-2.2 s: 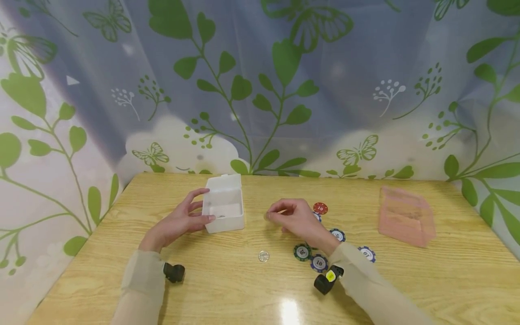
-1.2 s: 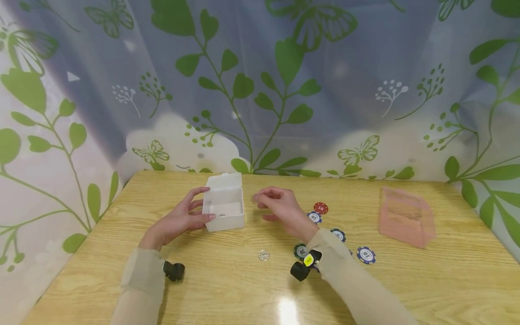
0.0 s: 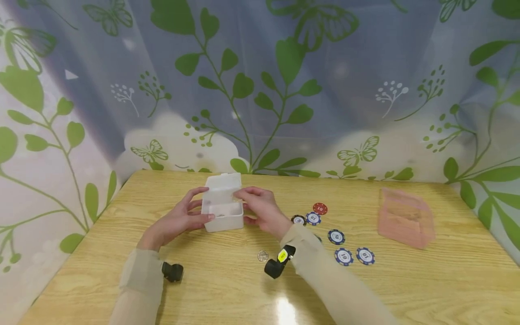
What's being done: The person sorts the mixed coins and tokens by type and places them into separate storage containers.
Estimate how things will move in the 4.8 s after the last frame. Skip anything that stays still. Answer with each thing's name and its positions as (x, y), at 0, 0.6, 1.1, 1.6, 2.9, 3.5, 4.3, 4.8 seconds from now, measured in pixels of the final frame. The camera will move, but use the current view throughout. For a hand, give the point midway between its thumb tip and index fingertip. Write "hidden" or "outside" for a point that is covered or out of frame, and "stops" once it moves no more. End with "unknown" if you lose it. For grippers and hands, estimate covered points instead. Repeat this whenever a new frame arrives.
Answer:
right hand: (237, 192) (240, 192) (241, 191) (241, 193) (256, 209) (258, 230) (260, 244) (260, 245)

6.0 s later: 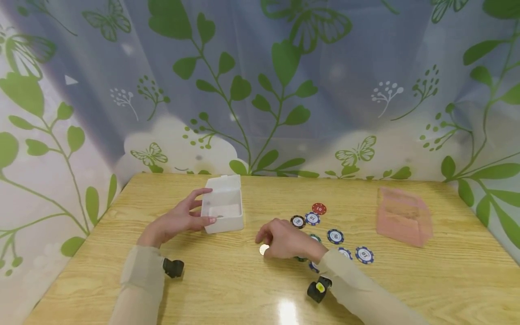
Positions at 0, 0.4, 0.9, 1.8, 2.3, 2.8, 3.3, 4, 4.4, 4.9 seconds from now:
silver coin: (264, 249) (265, 248) (262, 243) (259, 219) (250, 210) (244, 205) (236, 202) (234, 201) (235, 200) hidden
right hand: (263, 246) (265, 246) (262, 240) (259, 215) (251, 206) (245, 201) (238, 198) (235, 199) (236, 196) (239, 195)

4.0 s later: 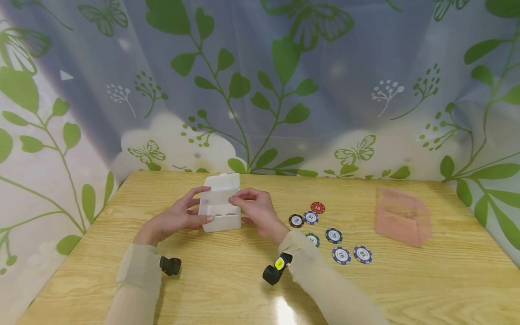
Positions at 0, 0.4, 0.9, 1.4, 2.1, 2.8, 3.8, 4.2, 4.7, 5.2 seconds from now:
right hand: (233, 197) (235, 195) (238, 193) (245, 194) (262, 196) (292, 195) (327, 195) (344, 195) (370, 195) (402, 204)

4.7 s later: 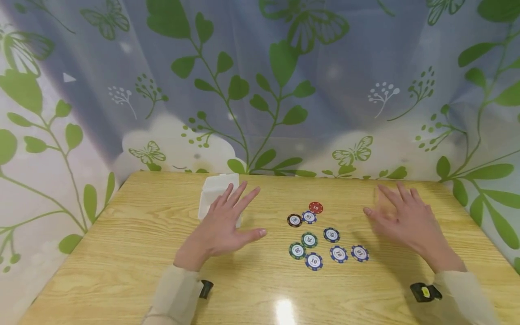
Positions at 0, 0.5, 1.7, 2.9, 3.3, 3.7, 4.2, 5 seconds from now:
translucent pink plastic box: (392, 209) (392, 209) (385, 221) (367, 218) (369, 220) stops
green poker chip: (297, 251) (297, 251) (297, 251) (295, 249) (293, 248) (299, 240) (314, 228) (335, 221)
left hand: (263, 206) (282, 214) (298, 248) (294, 248) (293, 248) (300, 240) (316, 228) (334, 222)
right hand: (367, 195) (398, 203) (397, 218) (385, 215) stops

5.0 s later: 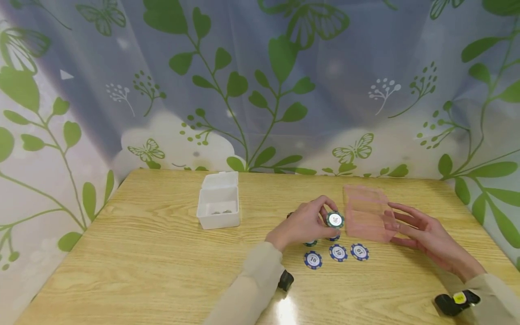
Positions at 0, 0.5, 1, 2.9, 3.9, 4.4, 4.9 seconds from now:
green poker chip: (335, 219) (348, 217) (361, 213) (359, 228) stops
left hand: (334, 220) (347, 218) (359, 214) (330, 227) (329, 230) (328, 232) (325, 232)

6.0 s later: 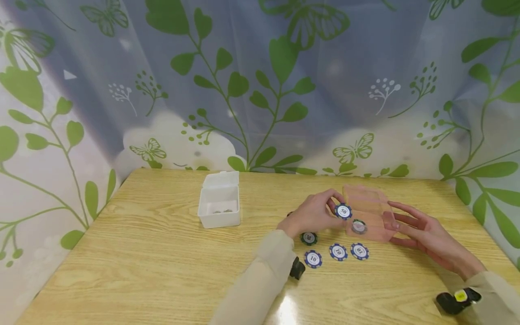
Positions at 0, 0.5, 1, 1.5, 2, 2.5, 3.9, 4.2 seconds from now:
translucent pink plastic box: (369, 218) (372, 218) (374, 218) (372, 217) (368, 218) (380, 207) stops
dark blue 50 poker chip: (343, 211) (355, 208) (359, 210) (379, 221) stops
left hand: (343, 212) (354, 209) (358, 210) (357, 210) (337, 226) (335, 247) stops
right hand: (384, 210) (384, 210) (384, 210) (384, 211) (383, 207) (395, 201) (394, 205) (393, 205)

